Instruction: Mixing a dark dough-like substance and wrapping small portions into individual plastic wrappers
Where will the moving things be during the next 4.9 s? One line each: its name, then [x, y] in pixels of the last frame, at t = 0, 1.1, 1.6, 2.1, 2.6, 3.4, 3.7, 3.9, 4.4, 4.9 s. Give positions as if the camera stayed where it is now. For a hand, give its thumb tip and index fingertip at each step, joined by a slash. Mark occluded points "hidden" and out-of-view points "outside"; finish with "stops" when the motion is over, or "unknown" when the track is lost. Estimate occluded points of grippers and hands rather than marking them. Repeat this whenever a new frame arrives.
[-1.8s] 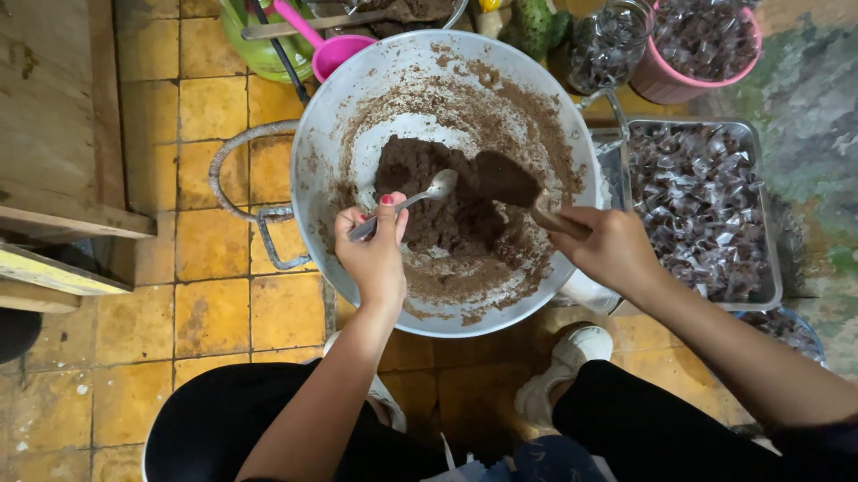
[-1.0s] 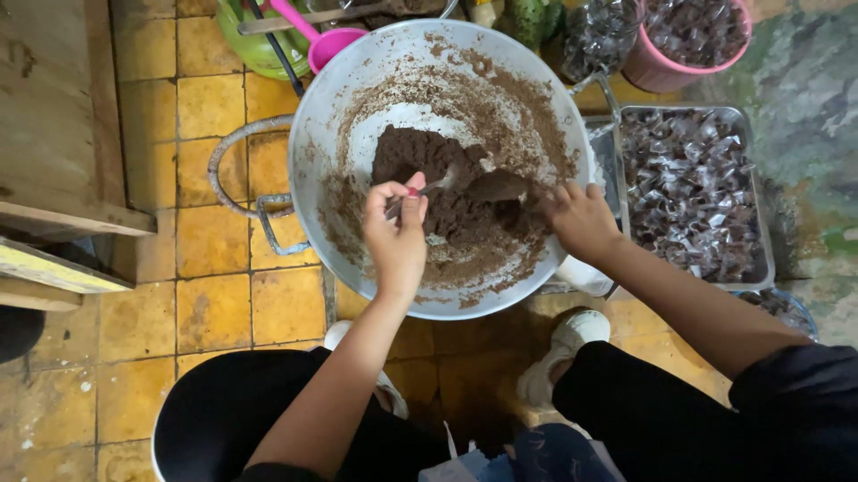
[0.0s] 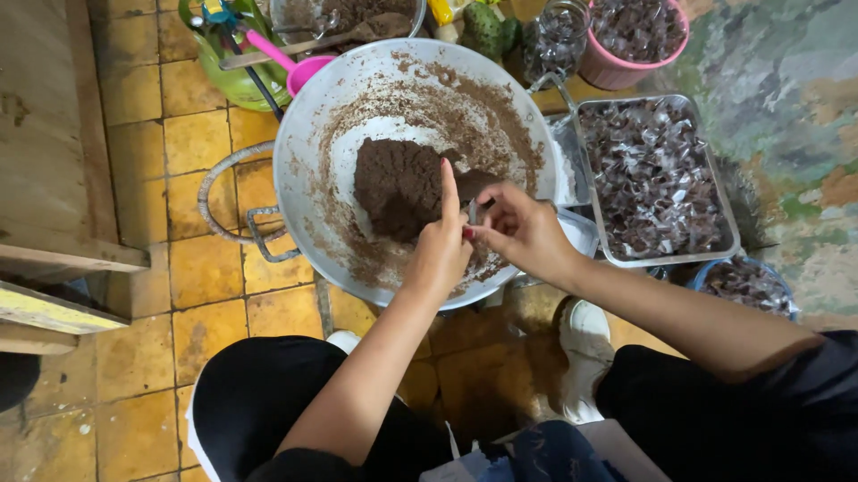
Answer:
metal spoon: [473, 212] [503, 232] [521, 229] stops
left hand: [466, 243]/[445, 165] [467, 264]/[471, 263] [514, 294]/[518, 291] [543, 325]/[536, 322] [538, 367]/[530, 350] [535, 352]/[528, 339] [550, 347]/[543, 332] [555, 349]/[546, 334] [543, 353]/[532, 338] [559, 275]/[529, 227]
right hand: [470, 234]/[479, 200] [530, 247]/[530, 242] [578, 226]/[579, 222] [542, 270]/[539, 242] [548, 256]/[552, 260] [543, 233]/[541, 232] [530, 236]/[521, 223] [536, 242]/[541, 235] [558, 234]/[555, 237] [571, 231]/[566, 230]

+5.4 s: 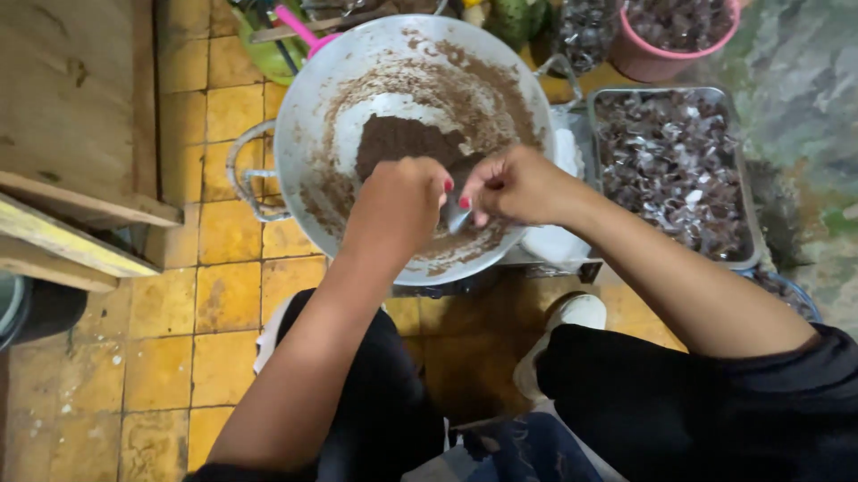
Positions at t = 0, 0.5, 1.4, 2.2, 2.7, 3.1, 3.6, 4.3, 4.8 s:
metal spoon: [507, 213] [507, 213] [488, 214] [427, 209] [437, 209] [444, 209] [452, 209] [441, 225] [486, 165]
clear plastic wrapper: [453, 212] [414, 195] [401, 190] [393, 190] [408, 189] [406, 206] [389, 192] [393, 178] [393, 172]
left hand: [438, 195]/[439, 198] [411, 196]/[393, 175] [388, 200]/[393, 209] [380, 198]/[378, 215] [389, 196]/[383, 211] [388, 202]/[388, 209] [369, 198]/[370, 206] [374, 183]/[383, 191] [367, 167]/[394, 169]
right hand: [471, 204]/[465, 210] [432, 197]/[440, 212] [513, 226]/[525, 225] [442, 218]/[442, 208] [447, 195]/[441, 200] [447, 220]/[445, 217] [462, 205]/[455, 202] [456, 210]/[454, 213] [507, 144]/[497, 146]

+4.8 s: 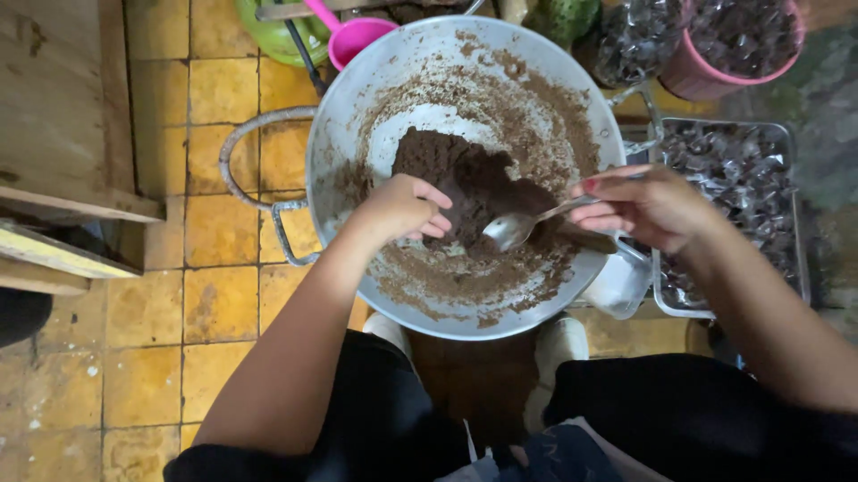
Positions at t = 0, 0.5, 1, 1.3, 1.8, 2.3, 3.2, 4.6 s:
metal spoon: [556, 210] [582, 216] [586, 221] [588, 216] [589, 218] [548, 222] [478, 286] [481, 275]
clear plastic wrapper: [453, 214] [488, 199] [491, 204] [495, 202] [493, 200] [485, 184] [493, 203] [500, 194]
small portion of dark dough: hidden [497, 213] [499, 209] [498, 209] [492, 210] [475, 194] [482, 210] [501, 197]
left hand: [425, 210]/[452, 208] [480, 219]/[476, 214] [482, 219]/[490, 215] [485, 217]/[494, 212] [479, 216]/[490, 206] [466, 205]/[466, 185] [472, 223]/[476, 202] [510, 215]/[509, 192]
right hand: [590, 193]/[574, 191] [618, 217]/[601, 215] [625, 234]/[608, 221] [630, 227]/[617, 214] [625, 227]/[610, 215] [564, 227]/[544, 223] [493, 308]/[485, 307] [511, 199]/[520, 191]

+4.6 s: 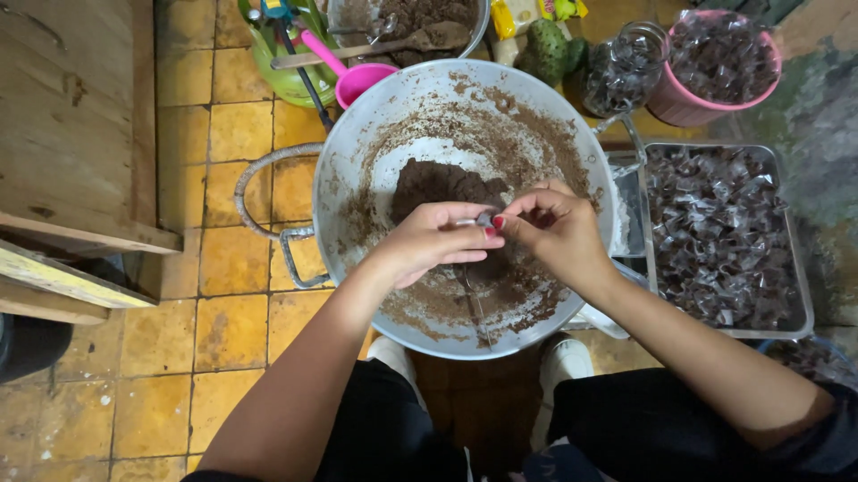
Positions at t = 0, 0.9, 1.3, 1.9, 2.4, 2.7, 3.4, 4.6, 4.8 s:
clear plastic wrapper: [487, 218] [492, 207] [489, 213] [504, 219] [496, 221] [494, 227] [497, 238] [506, 237] [508, 236]
small portion of dark dough: [488, 221] [492, 211] [490, 216] [504, 222] [496, 224] [495, 229] [498, 240] [506, 241] [508, 240]
right hand: [498, 223]/[506, 215] [493, 210]/[506, 185] [497, 208]/[500, 199] [512, 208]/[509, 203] [503, 215]/[506, 208] [500, 222]/[503, 215] [501, 236]/[503, 225] [509, 234]/[510, 226] [510, 233]/[509, 224]

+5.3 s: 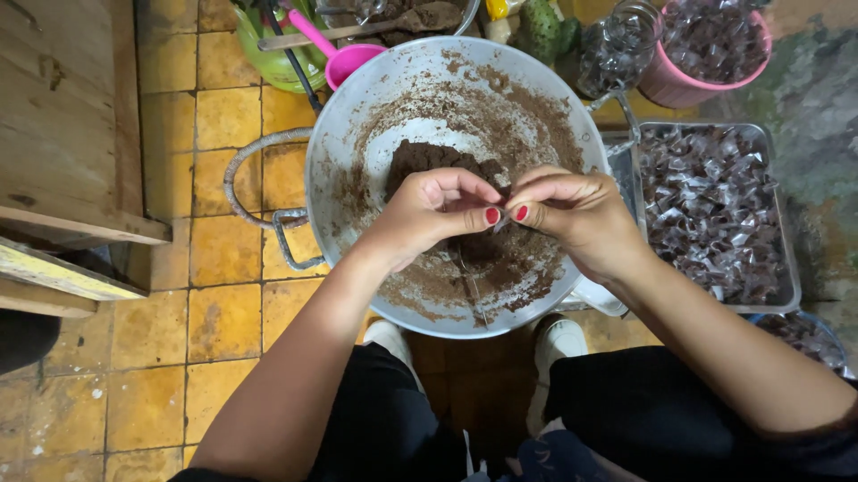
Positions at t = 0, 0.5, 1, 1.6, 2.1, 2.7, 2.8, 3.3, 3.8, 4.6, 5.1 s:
clear plastic wrapper: [505, 210] [533, 210] [553, 211] [549, 212] [546, 205] [545, 200] [547, 200] [550, 205] [552, 201] [550, 199] [548, 195]
small portion of dark dough: [505, 216] [534, 212] [555, 214] [549, 213] [546, 208] [546, 203] [548, 203] [551, 207] [553, 204] [549, 202] [548, 196]
left hand: [500, 214]/[500, 202] [523, 217]/[517, 185] [529, 233]/[523, 210] [534, 216]/[530, 199] [532, 199]/[531, 193] [531, 206]/[533, 194] [532, 207]/[534, 194] [539, 211]/[541, 194] [543, 204]/[544, 191] [539, 197]/[542, 190] [531, 190]/[538, 175]
right hand: [508, 213]/[510, 204] [540, 205]/[541, 200] [572, 204]/[567, 203] [552, 214]/[543, 197] [542, 231]/[548, 190] [547, 217]/[547, 189] [555, 216]/[552, 191] [556, 219]/[554, 198] [550, 212]/[553, 190] [552, 200]/[550, 191] [550, 206]/[551, 180]

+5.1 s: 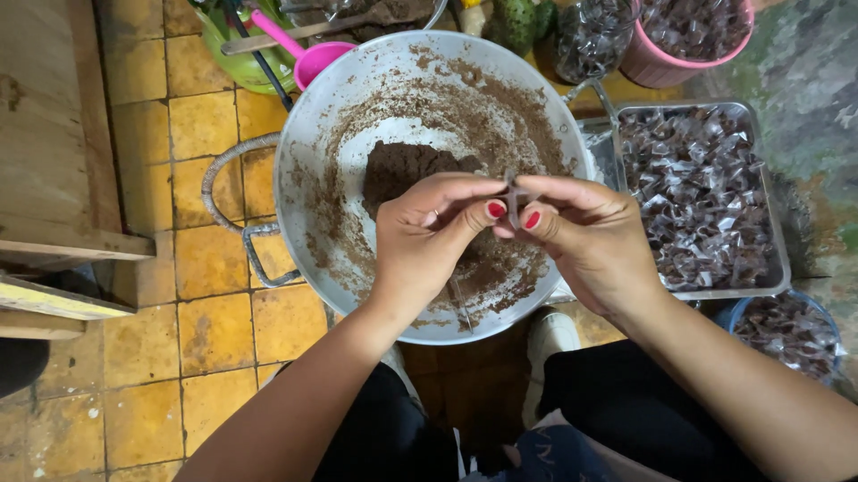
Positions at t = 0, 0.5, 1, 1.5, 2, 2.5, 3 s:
clear plastic wrapper: [513, 201] [515, 202] [511, 203] [503, 187] [530, 199] [551, 201] [551, 199]
small portion of dark dough: [513, 202] [515, 205] [511, 204] [503, 190] [531, 200] [550, 204] [551, 202]
left hand: [494, 198]/[499, 182] [496, 201]/[502, 192] [497, 200]/[498, 196] [489, 181]/[492, 172] [510, 191]/[514, 181] [534, 207]/[542, 191] [536, 209]/[542, 204]
right hand: [518, 212]/[517, 183] [516, 205]/[517, 191] [510, 203]/[513, 191] [552, 176]/[521, 170] [549, 210]/[543, 194] [555, 209]/[557, 188] [556, 214]/[560, 196]

